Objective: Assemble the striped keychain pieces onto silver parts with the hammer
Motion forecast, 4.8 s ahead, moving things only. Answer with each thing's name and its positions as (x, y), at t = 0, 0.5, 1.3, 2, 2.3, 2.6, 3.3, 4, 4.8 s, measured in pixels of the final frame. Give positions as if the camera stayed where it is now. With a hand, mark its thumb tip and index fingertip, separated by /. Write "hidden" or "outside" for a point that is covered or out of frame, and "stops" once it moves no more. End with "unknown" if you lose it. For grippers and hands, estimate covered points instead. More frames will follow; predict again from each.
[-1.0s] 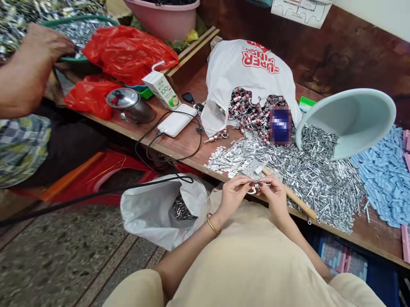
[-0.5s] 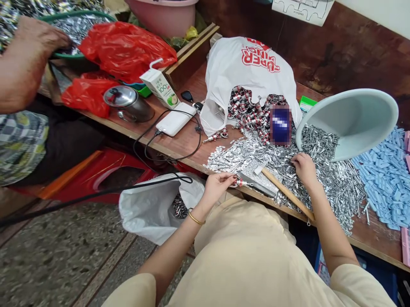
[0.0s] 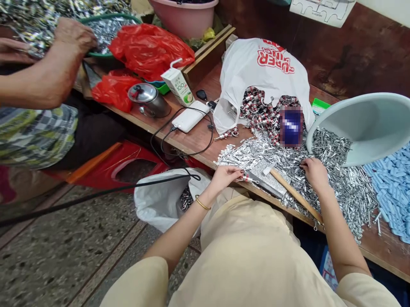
red-and-white striped keychain: (245, 177) (245, 177) (247, 175) (252, 189) (257, 198) (264, 196) (250, 185) (244, 178) (244, 176)
left hand: (246, 173)/(244, 173) (246, 173)/(244, 172) (247, 170)/(246, 170) (251, 188)/(254, 189) (256, 193)/(258, 195) (262, 196)/(264, 196) (250, 182)/(247, 181) (246, 174)/(243, 173) (245, 173)/(242, 173)
right hand: (303, 164)/(301, 165) (304, 161)/(300, 159) (253, 173)/(251, 169) (258, 192)/(256, 190) (263, 199)/(260, 197) (270, 200)/(266, 197) (269, 159)/(269, 161) (253, 171)/(252, 169) (246, 170)/(244, 171)

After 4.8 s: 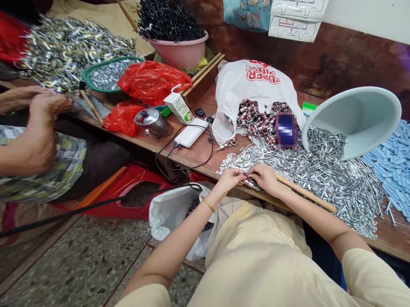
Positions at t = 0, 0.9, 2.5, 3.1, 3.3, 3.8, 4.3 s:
wooden-handled hammer: (299, 189) (286, 182) (284, 192) (295, 186) stops
red-and-white striped keychain: (247, 181) (247, 181) (248, 181) (250, 176) (252, 178) (254, 179) (257, 182)
left hand: (249, 177)/(245, 178) (248, 179)/(243, 180) (245, 179)/(247, 182) (246, 176)/(249, 174) (253, 182)/(253, 175) (249, 179)/(256, 177) (253, 181)/(255, 182)
right hand: (249, 175)/(247, 177) (286, 183)/(290, 181) (284, 193)/(273, 182) (307, 166)/(303, 165) (302, 158)/(300, 158) (302, 161)/(302, 163) (264, 178)/(263, 177)

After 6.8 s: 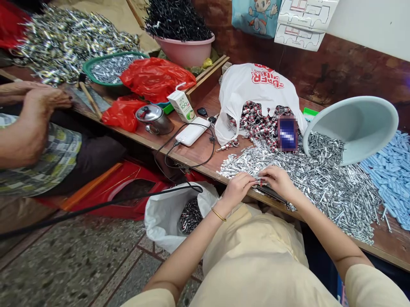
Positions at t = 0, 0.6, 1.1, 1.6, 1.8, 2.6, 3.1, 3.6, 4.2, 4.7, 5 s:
red-and-white striped keychain: (259, 182) (257, 181) (259, 185) (265, 189) (267, 190) (257, 187) (248, 183) stops
left hand: (255, 182)/(256, 183) (255, 181)/(258, 181) (255, 184)/(260, 186) (261, 189)/(266, 190) (266, 186)/(268, 188) (256, 181)/(253, 184) (248, 180)/(244, 181) stops
right hand: (263, 176)/(257, 178) (260, 180)/(259, 183) (263, 184)/(260, 182) (269, 191)/(266, 189) (272, 189)/(268, 185) (305, 169)/(305, 171) (273, 174)/(268, 174) (254, 177)/(250, 181) (255, 177)/(249, 182) (255, 178)/(251, 179) (252, 175)/(247, 173)

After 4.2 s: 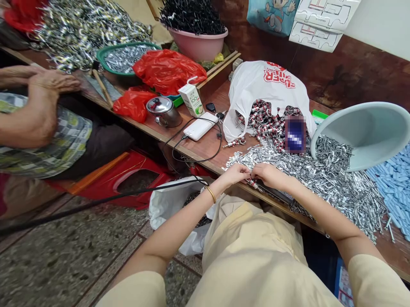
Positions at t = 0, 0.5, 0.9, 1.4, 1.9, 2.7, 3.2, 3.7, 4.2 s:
wooden-handled hammer: hidden hidden hidden (288, 182) (294, 192) (297, 195) (297, 191) (305, 193) (305, 193)
red-and-white striped keychain: (252, 181) (252, 181) (253, 181) (252, 180) (254, 181) (254, 180) (255, 181) (258, 179) (265, 184)
left hand: (253, 177)/(251, 178) (253, 177)/(251, 178) (255, 179)/(251, 178) (252, 179)/(250, 179) (253, 179)/(250, 179) (250, 179)/(248, 183) (251, 178)/(253, 176) (255, 178)/(258, 177) (267, 188)/(267, 185)
right hand: (260, 176)/(254, 180) (260, 176)/(256, 177) (258, 173)/(253, 171) (287, 185)/(290, 183) (284, 190)/(272, 176) (283, 189)/(269, 176) (282, 185)/(273, 174) (314, 175)/(310, 174) (311, 173)/(306, 172)

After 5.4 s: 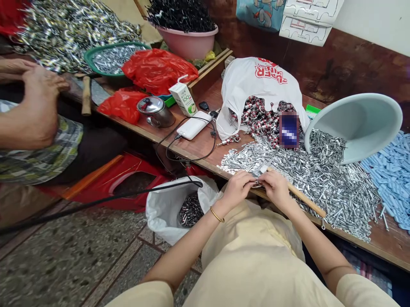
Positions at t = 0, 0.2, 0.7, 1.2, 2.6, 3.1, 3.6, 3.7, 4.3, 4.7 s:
wooden-handled hammer: (295, 190) (295, 190) (295, 190) (295, 190) (295, 190) (295, 190) (295, 190) (295, 190) (279, 181) (283, 188)
red-and-white striped keychain: (257, 181) (259, 183) (260, 187) (254, 185) (248, 177) stops
left hand: (254, 182)/(257, 183) (255, 182)/(258, 183) (256, 189)/(259, 194) (253, 182)/(253, 183) (247, 176)/(244, 177) stops
right hand: (263, 180)/(256, 183) (263, 181)/(260, 179) (263, 186)/(261, 187) (298, 167)/(294, 169) (251, 173)/(249, 176) (251, 173)/(246, 175) (251, 172)/(248, 170) (252, 172)/(250, 170) (283, 187)/(278, 180) (282, 190)/(267, 177)

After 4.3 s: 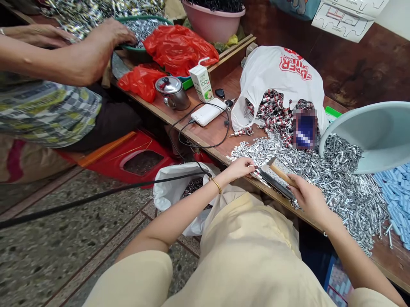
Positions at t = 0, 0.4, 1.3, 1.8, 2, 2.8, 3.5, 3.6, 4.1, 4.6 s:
wooden-handled hammer: (290, 181) (295, 188) (299, 191) (297, 181) (297, 183) (321, 198) stops
red-and-white striped keychain: (257, 173) (255, 174) (257, 173) (191, 194) hidden hidden hidden hidden hidden hidden
red-and-white striped keychain: (243, 132) (243, 132) (243, 132) (243, 132) (243, 132) (245, 140) (241, 133) (238, 135) (271, 168) (271, 173)
left hand: (255, 170)/(252, 172) (255, 170)/(253, 172) (253, 170)/(260, 171) (191, 194)/(193, 195) (230, 195)/(232, 198) (241, 145)/(245, 141) (243, 134)/(240, 135) (240, 131)/(241, 132) (271, 172)/(270, 169) (268, 175)/(273, 169)
right hand: (291, 187)/(287, 179) (290, 190)/(276, 174) (292, 192)/(279, 175) (300, 190)/(295, 181) (298, 187)/(294, 177) (318, 167)/(317, 166) (321, 168)/(315, 165) (311, 170)/(306, 166) (282, 170)/(273, 170) (282, 173)/(271, 173)

